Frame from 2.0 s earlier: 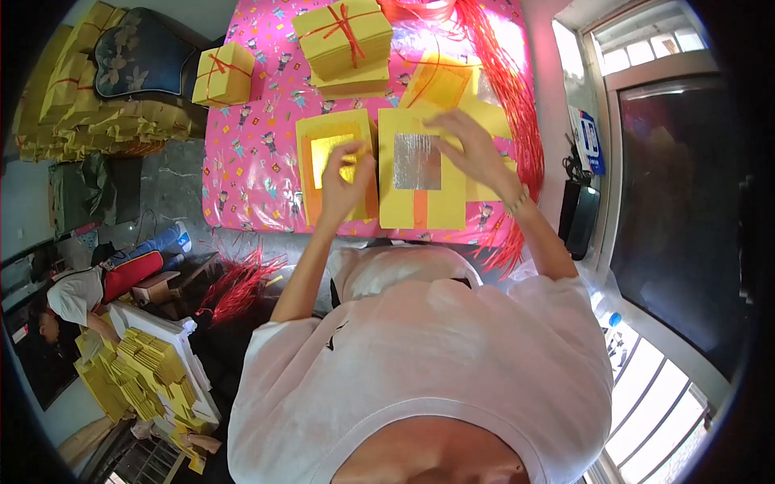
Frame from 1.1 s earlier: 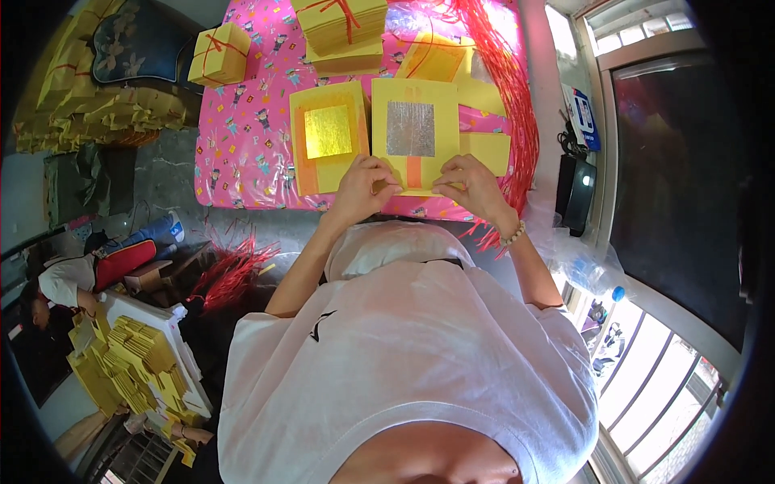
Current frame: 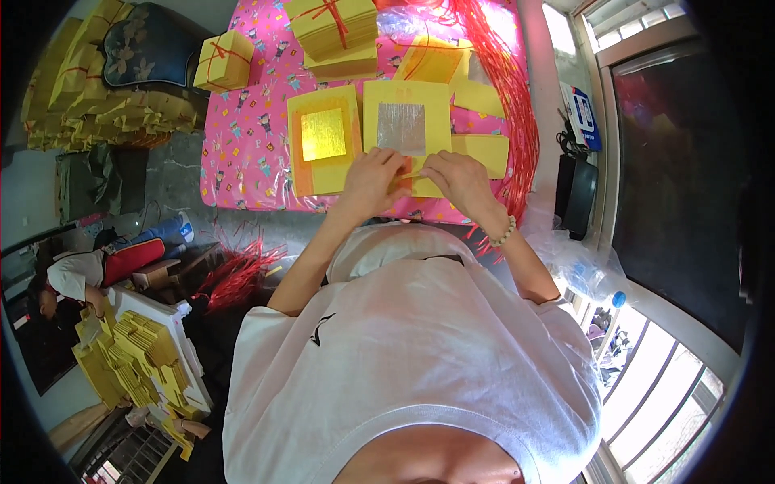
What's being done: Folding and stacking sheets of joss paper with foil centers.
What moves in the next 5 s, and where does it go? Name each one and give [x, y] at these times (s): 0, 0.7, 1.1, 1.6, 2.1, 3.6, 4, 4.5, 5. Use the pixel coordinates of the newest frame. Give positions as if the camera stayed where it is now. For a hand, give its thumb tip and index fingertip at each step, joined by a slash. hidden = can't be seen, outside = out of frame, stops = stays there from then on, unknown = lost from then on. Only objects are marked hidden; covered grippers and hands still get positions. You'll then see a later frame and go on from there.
yellow joss paper with silver foil center: [406, 129] [423, 118] [416, 135] [417, 123] [417, 119] [420, 145] [420, 141] [419, 133] [433, 156]
left hand: [404, 183]/[403, 165] [397, 133]/[384, 104] [400, 141]/[396, 121] [405, 125]/[403, 102] [404, 110]/[407, 97] [406, 132]/[406, 113] [407, 130]/[408, 112] [406, 123]/[407, 110] [417, 141]/[417, 123]
right hand: [429, 179]/[430, 169] [416, 148]/[426, 116] [416, 152]/[423, 127] [422, 125]/[429, 103] [421, 118]/[423, 103] [444, 130]/[435, 132] [439, 141]/[433, 148] [440, 155]/[437, 163] [466, 136]/[457, 141]

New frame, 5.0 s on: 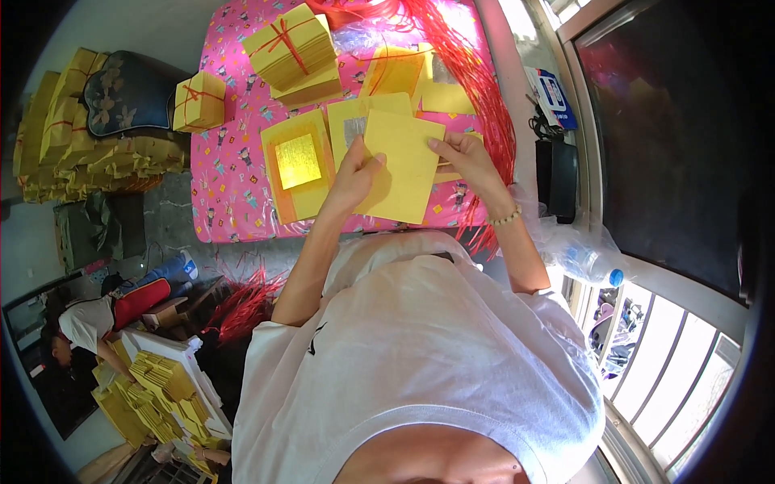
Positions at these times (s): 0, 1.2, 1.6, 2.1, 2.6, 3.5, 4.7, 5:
yellow joss paper with silver foil center: [401, 166] [451, 155] [449, 155] [434, 150] stops
yellow joss paper with silver foil center: [351, 126] [351, 126] [351, 126] [351, 126] [351, 126] [366, 151] [363, 136] [375, 134]
left hand: [383, 154]/[381, 136] [377, 173]/[375, 160] [381, 203]/[376, 187] [374, 213]/[374, 194] [374, 211]/[373, 197] [374, 208]/[371, 198] [361, 184]/[368, 165] [339, 159]/[337, 150]
right hand: [430, 140]/[424, 147] [470, 164]/[472, 162] [470, 167]/[480, 163] [434, 179]/[441, 163] [411, 209]/[408, 190] [410, 201]/[410, 191] [411, 156]/[408, 144] [452, 90]/[433, 81]

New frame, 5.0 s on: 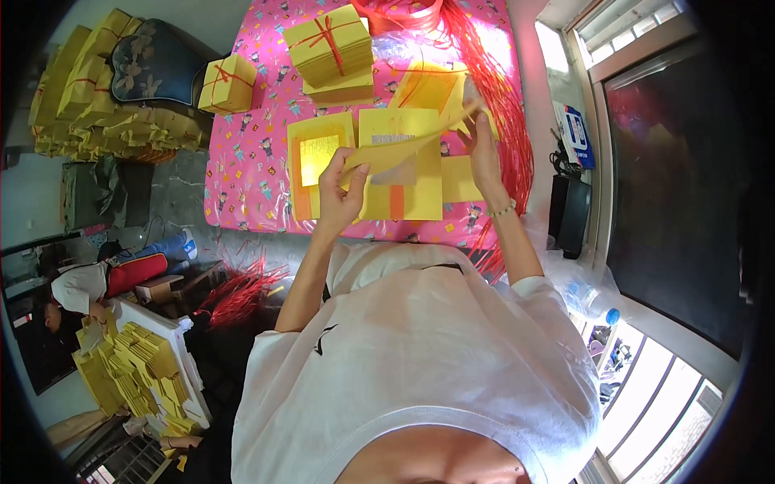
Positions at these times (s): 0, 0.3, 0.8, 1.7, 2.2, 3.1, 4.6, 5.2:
yellow joss paper with silver foil center: [407, 148] [411, 162] [409, 162] [416, 157] [425, 147] [424, 152] [418, 167] [411, 164]
left hand: [366, 166]/[365, 157] [362, 170]/[359, 158] [365, 161]/[361, 149] [406, 160]/[395, 136] [415, 159]/[410, 139] [410, 134]/[412, 123] [401, 147]/[403, 134] [394, 143]/[399, 132]
right hand: [483, 115]/[465, 103] [483, 122]/[451, 115] [470, 121]/[443, 115] [443, 148]/[431, 142] [427, 163]/[438, 132] [432, 149]/[427, 136] [442, 154]/[432, 160] [432, 177]/[425, 187]

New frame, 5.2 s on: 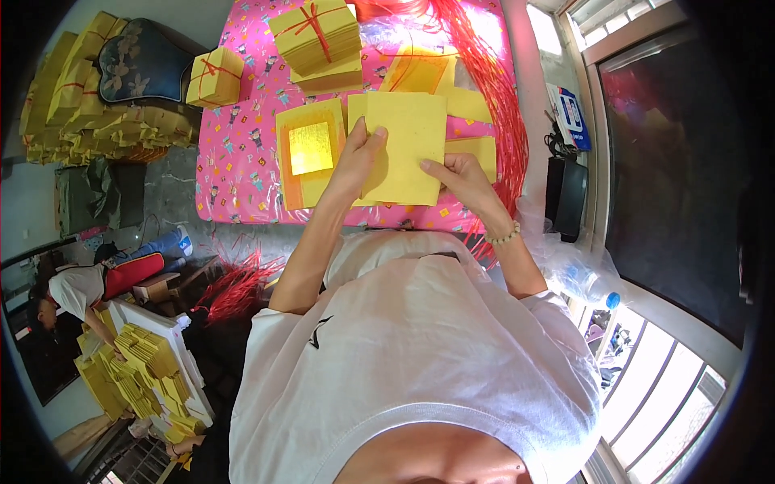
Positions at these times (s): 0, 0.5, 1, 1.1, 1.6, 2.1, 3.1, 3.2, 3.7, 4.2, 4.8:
yellow joss paper with silver foil center: [403, 148] [396, 138] [427, 161] [434, 165] [483, 144] [467, 157] [463, 148] stops
yellow joss paper with silver foil center: [356, 110] [356, 110] [356, 110] [356, 110] [356, 110] [356, 110] [356, 110] [356, 110] [387, 144] stops
left hand: [385, 127]/[390, 116] [369, 123]/[370, 108] [396, 141]/[394, 121] [401, 144]/[400, 123] [394, 130]/[392, 119] [378, 165]/[380, 157] [379, 208]/[378, 190] [378, 207]/[378, 192] [381, 202]/[374, 197] stops
right hand: [425, 161]/[418, 171] [425, 176]/[422, 184] [445, 151]/[438, 156] [451, 151]/[444, 153] [506, 155]/[505, 149] [484, 171]/[484, 169] [420, 203]/[424, 186] [415, 209]/[417, 191] [417, 200]/[420, 196] stops

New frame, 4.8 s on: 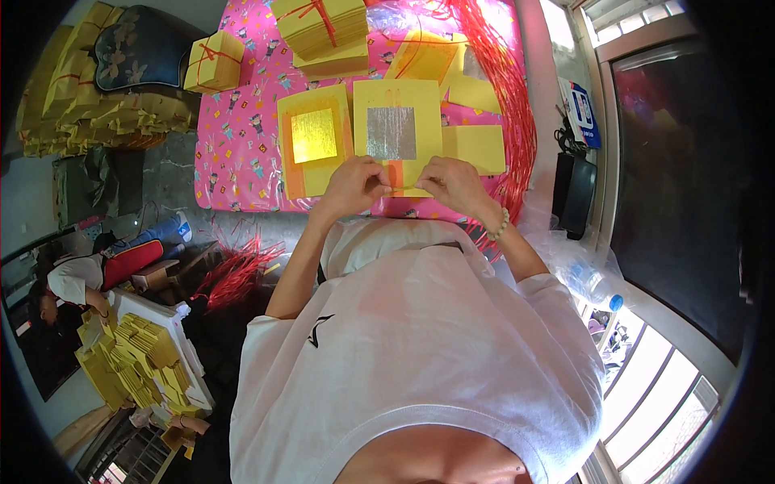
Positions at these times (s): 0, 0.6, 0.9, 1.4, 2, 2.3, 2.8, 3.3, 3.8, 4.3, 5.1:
yellow joss paper with silver foil center: [396, 136] [411, 117] [414, 122] [414, 121] [416, 133] [417, 134] [421, 134] [425, 137] [432, 141] [430, 143] [416, 147]
left hand: [388, 193]/[382, 185] [380, 150]/[382, 137] [388, 150]/[389, 139] [392, 137]/[379, 108] [405, 129]/[402, 108] [409, 128]/[403, 109] [410, 120]/[412, 108] [411, 123]/[415, 110] [417, 136]/[413, 108] [412, 134]/[409, 111] [406, 132]/[407, 112]
right hand: [422, 187]/[426, 184] [427, 141]/[452, 94] [407, 162]/[416, 112] [411, 153]/[413, 122] [424, 134]/[422, 118] [427, 132]/[421, 122] [433, 129]/[423, 124] [441, 125]/[429, 120] [443, 141]/[440, 125] [454, 121]/[443, 115] [439, 138]/[431, 146]

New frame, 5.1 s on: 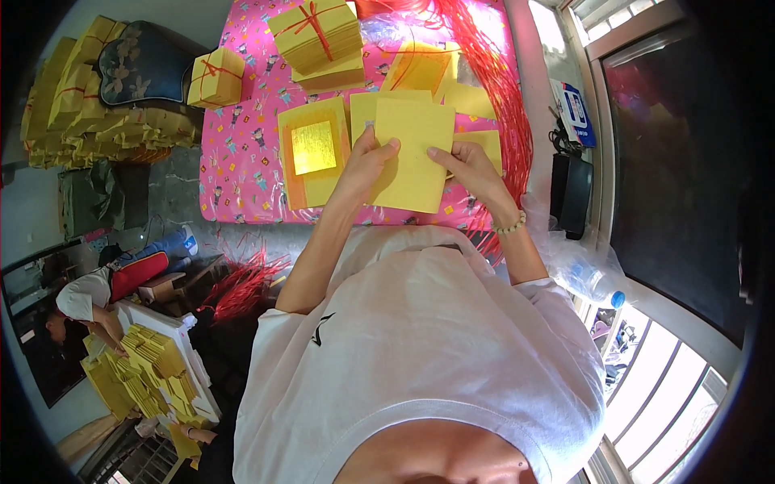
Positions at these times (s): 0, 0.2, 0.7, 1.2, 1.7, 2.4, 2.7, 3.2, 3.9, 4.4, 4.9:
yellow joss paper with silver foil center: [411, 155] [411, 152] [405, 145] [397, 140] [422, 179] [468, 157] [464, 159] [464, 159] [468, 154] stops
yellow joss paper with silver foil center: [363, 117] [363, 117] [363, 117] [363, 117] [363, 117] [363, 117] [363, 117] [363, 117] [363, 117] [381, 153] [383, 152]
left hand: [400, 141]/[401, 122] [401, 139]/[401, 122] [394, 131]/[391, 117] [383, 133]/[377, 115] [412, 162]/[408, 140] [387, 160]/[386, 150] [382, 164]/[381, 155] [382, 170]/[381, 160] [379, 207]/[378, 192] [381, 200]/[373, 196] [380, 196]/[371, 194]
right hand: [433, 145]/[426, 154] [430, 149]/[424, 155] [427, 165]/[423, 172] [432, 176]/[434, 182] [454, 160]/[451, 153] [490, 167]/[494, 165] [485, 169]/[490, 166] [486, 172]/[499, 168] [421, 207]/[422, 186] [425, 197]/[425, 192] [423, 195]/[425, 191]

